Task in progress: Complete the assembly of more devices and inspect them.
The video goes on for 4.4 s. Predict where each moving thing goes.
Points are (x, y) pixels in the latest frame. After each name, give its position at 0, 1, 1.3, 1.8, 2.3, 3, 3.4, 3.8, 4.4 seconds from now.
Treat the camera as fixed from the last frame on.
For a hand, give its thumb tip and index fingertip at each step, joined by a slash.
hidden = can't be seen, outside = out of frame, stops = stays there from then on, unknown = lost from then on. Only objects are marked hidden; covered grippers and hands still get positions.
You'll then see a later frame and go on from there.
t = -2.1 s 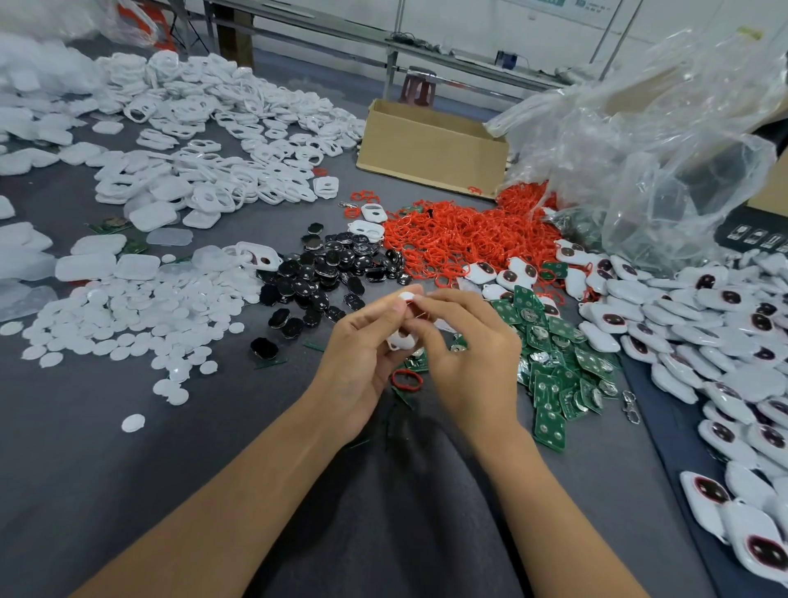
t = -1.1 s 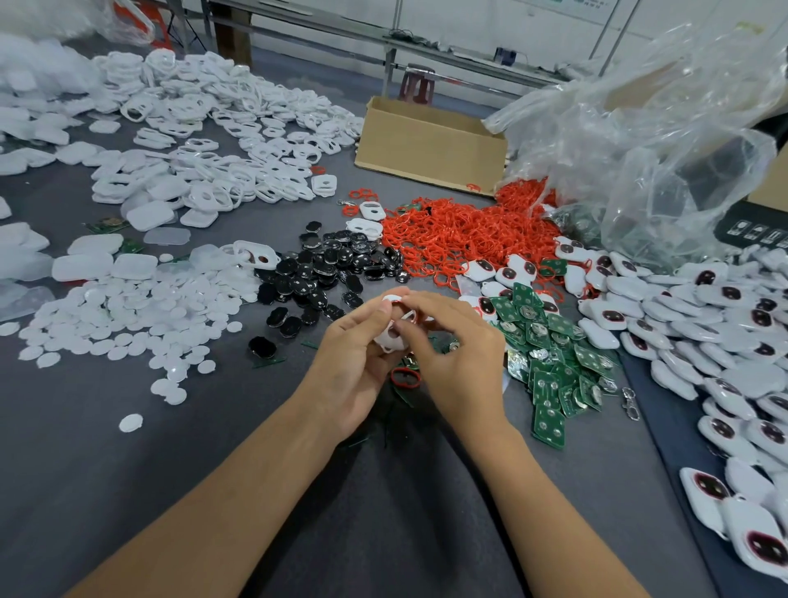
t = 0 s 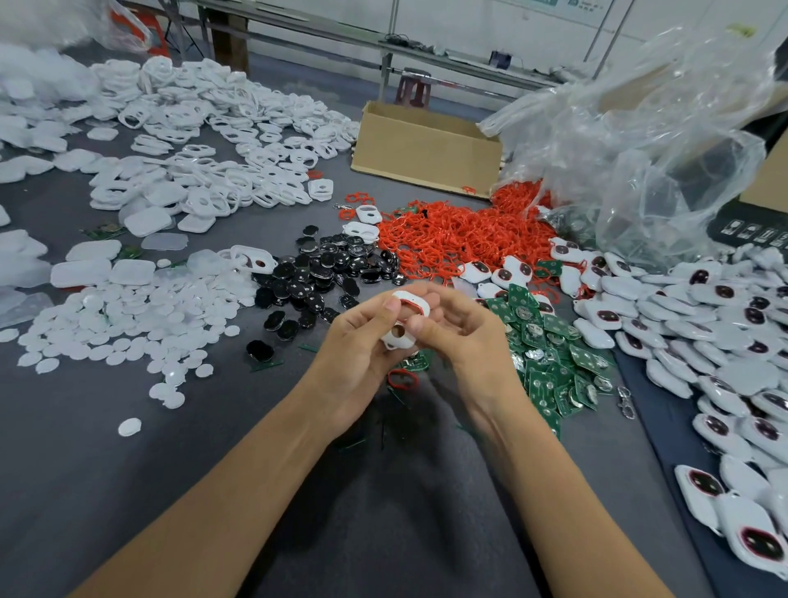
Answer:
white front shell with cutouts: (404, 319) (381, 315) (358, 309) (362, 306) (355, 305) (361, 310) (373, 310) (395, 319) (391, 319)
red oval ring: (411, 307) (383, 304) (358, 297) (363, 292) (357, 293) (362, 299) (374, 301) (396, 313) (395, 308)
black oval lens: hidden hidden hidden hidden hidden hidden (395, 293) (396, 313) (395, 308)
left hand: (400, 301)/(426, 298) (385, 303)/(402, 295) (364, 298)/(374, 282) (349, 286)/(375, 279) (341, 284)/(370, 285) (347, 291)/(374, 294) (366, 295)/(388, 296) (389, 307)/(396, 306) (388, 308)/(391, 300)
right hand: (399, 324)/(410, 288) (446, 301)/(427, 294) (446, 322)/(420, 307) (418, 344)/(397, 328) (425, 333)/(409, 315) (405, 278)/(402, 272) (406, 301)/(394, 290) (402, 320)/(395, 305) (395, 319)/(395, 308)

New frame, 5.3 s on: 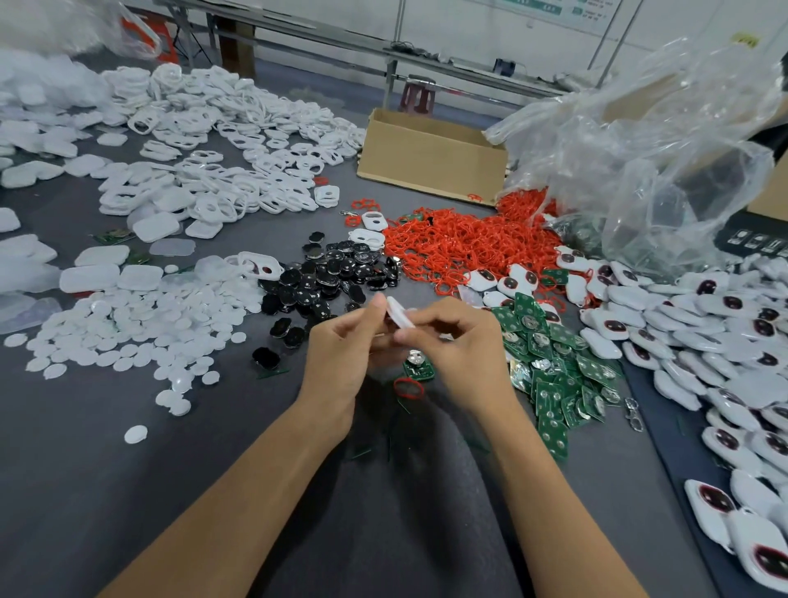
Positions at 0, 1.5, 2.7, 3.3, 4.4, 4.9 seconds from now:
white front shell with cutouts: (399, 314) (397, 329) (391, 327) (385, 334) (395, 338) (405, 338)
small white button disc: hidden (409, 294) (401, 327) (395, 334) (403, 338) hidden
translucent plastic insert: hidden hidden hidden (441, 327) (467, 311) (425, 322)
left hand: (384, 300)/(404, 315) (386, 326)/(398, 320) (396, 326)/(397, 317) (383, 334)/(388, 317) (403, 346)/(384, 321) (417, 354)/(401, 320)
right hand: (399, 333)/(401, 320) (407, 295)/(402, 286) (402, 327)/(401, 330) (479, 326)/(447, 318) (455, 313)/(462, 310) (437, 324)/(438, 308)

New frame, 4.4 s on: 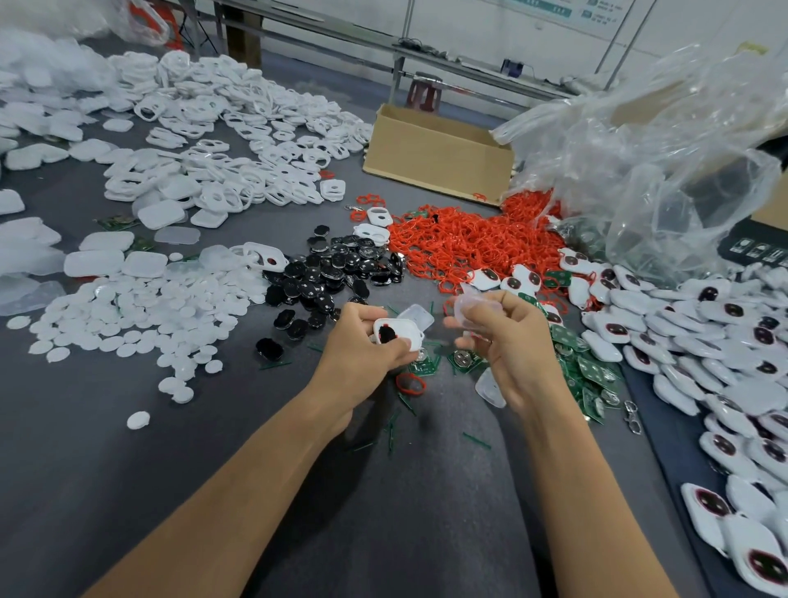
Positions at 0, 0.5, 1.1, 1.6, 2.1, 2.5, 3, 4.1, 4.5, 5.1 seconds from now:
white front shell with cutouts: (399, 334) (409, 334) (412, 335) (410, 334) (409, 334) (403, 329) (409, 330) (419, 335) (420, 336) (425, 338)
black oval lens: (387, 333) (398, 334) (402, 333) (400, 332) (400, 329) hidden hidden (408, 335) (409, 335) hidden
translucent plastic insert: (473, 309) (430, 319) (412, 331) (410, 332) (409, 333) (403, 328) (409, 329) (418, 334) (419, 336) hidden
green circuit board: hidden hidden hidden hidden hidden hidden (519, 330) (490, 318) (451, 318) (428, 337)
left hand: (407, 342)/(389, 317) (421, 350)/(406, 316) (423, 359)/(409, 319) (421, 353)/(408, 317) (406, 331)/(407, 317) (397, 328)/(398, 315) (402, 326)/(403, 315) (421, 351)/(416, 319) (423, 353)/(418, 319) (434, 362)/(428, 322)
right hand: (461, 311)/(468, 308) (442, 322)/(443, 306) (423, 336)/(431, 321) (424, 328)/(427, 321) (417, 330)/(430, 319) (465, 293)/(455, 301) (526, 330)/(510, 324) (506, 313)/(495, 307) (464, 328)/(460, 317) (442, 329)/(442, 317)

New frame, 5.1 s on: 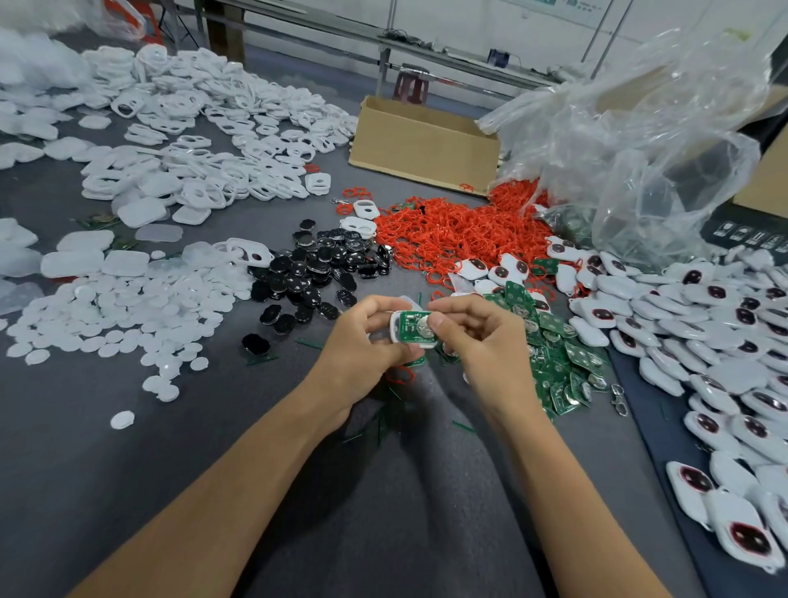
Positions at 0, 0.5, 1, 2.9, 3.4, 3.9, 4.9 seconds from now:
white back cover: hidden hidden hidden (183, 211) (335, 204) (444, 287) (407, 318)
left hand: (421, 352)/(415, 313) (412, 339)/(412, 316) (407, 338)/(409, 316) unknown
right hand: (429, 318)/(428, 307) (424, 322)/(421, 313) (419, 334)/(419, 321) (201, 214)/(200, 213) (348, 206)/(349, 205) (462, 294)/(459, 287) (428, 318)/(424, 322)

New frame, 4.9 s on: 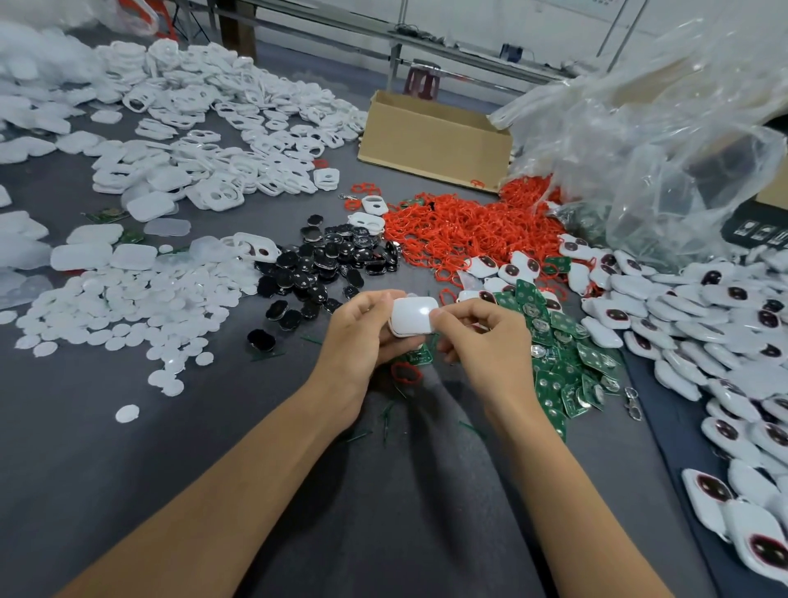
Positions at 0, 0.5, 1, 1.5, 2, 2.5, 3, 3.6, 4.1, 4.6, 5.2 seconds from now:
white front shell with cutouts: (412, 322) (411, 327) (418, 334) (421, 327) (421, 325) (418, 327) (415, 328) (418, 328) (420, 331) stops
white back cover: (414, 316) (413, 321) (419, 328) (423, 321) (443, 300) (442, 298) (433, 306) (420, 321) (421, 327) stops
left hand: (390, 299)/(409, 301) (397, 298)/(420, 312) (404, 307)/(425, 313) (406, 311)/(426, 310) (405, 314)/(424, 309) (417, 332)/(424, 310) (419, 333)/(423, 312) (401, 313)/(423, 311) (414, 321)/(427, 317) (419, 331)/(433, 313) (411, 308)/(425, 314)
right hand: (435, 316)/(431, 320) (434, 317)/(435, 326) (429, 322)/(422, 316) (420, 326)/(422, 305) (441, 310)/(440, 297) (439, 312)/(439, 291) (429, 321)/(431, 294) (411, 339)/(413, 304) (415, 339)/(418, 311) (430, 324)/(430, 327) (427, 318)/(423, 326)

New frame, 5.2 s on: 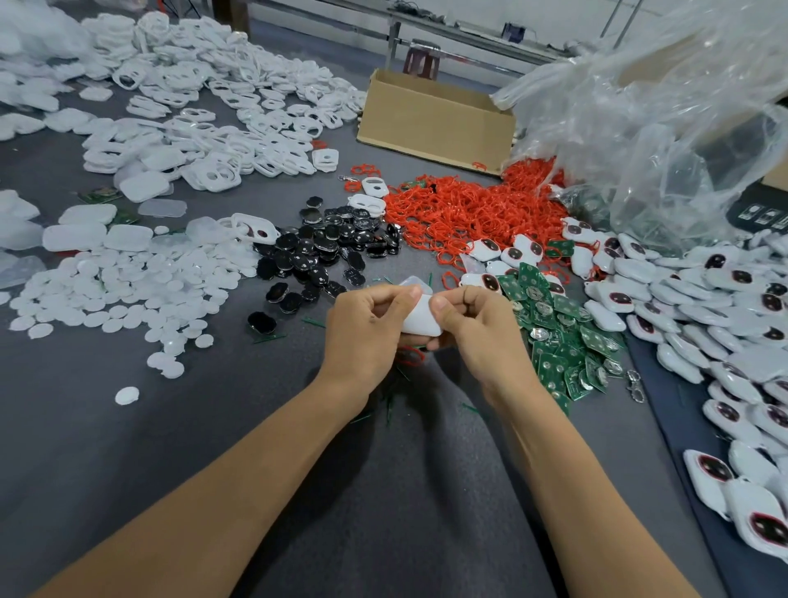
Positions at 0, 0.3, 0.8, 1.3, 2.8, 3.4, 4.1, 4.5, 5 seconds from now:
white front shell with cutouts: (421, 317) (432, 304) (420, 289) (424, 292) hidden hidden hidden hidden hidden
white back cover: (421, 314) (432, 301) (423, 286) hidden hidden hidden hidden hidden hidden
second white front shell with cutouts: (254, 228) (254, 228) (254, 228) (254, 228) (254, 228) (254, 228) (298, 191) (415, 307) (402, 311)
second red oval ring: hidden hidden hidden hidden (465, 287) (465, 287) (453, 278) (452, 283) (450, 291)
left hand: (414, 290)/(429, 296) (415, 301)/(428, 316) (408, 291)/(417, 276) (410, 294)/(428, 266) (387, 283)/(405, 265) (221, 184)/(216, 186) (329, 180)/(325, 177) (418, 302)/(433, 299) (416, 314)/(428, 285)
right hand: (430, 300)/(426, 309) (435, 303)/(432, 301) (420, 304)/(414, 285) (427, 302)/(439, 286) (541, 305)/(537, 271) (493, 323)/(471, 285) (465, 272)/(455, 260) (450, 272)/(450, 280) (452, 300)/(463, 282)

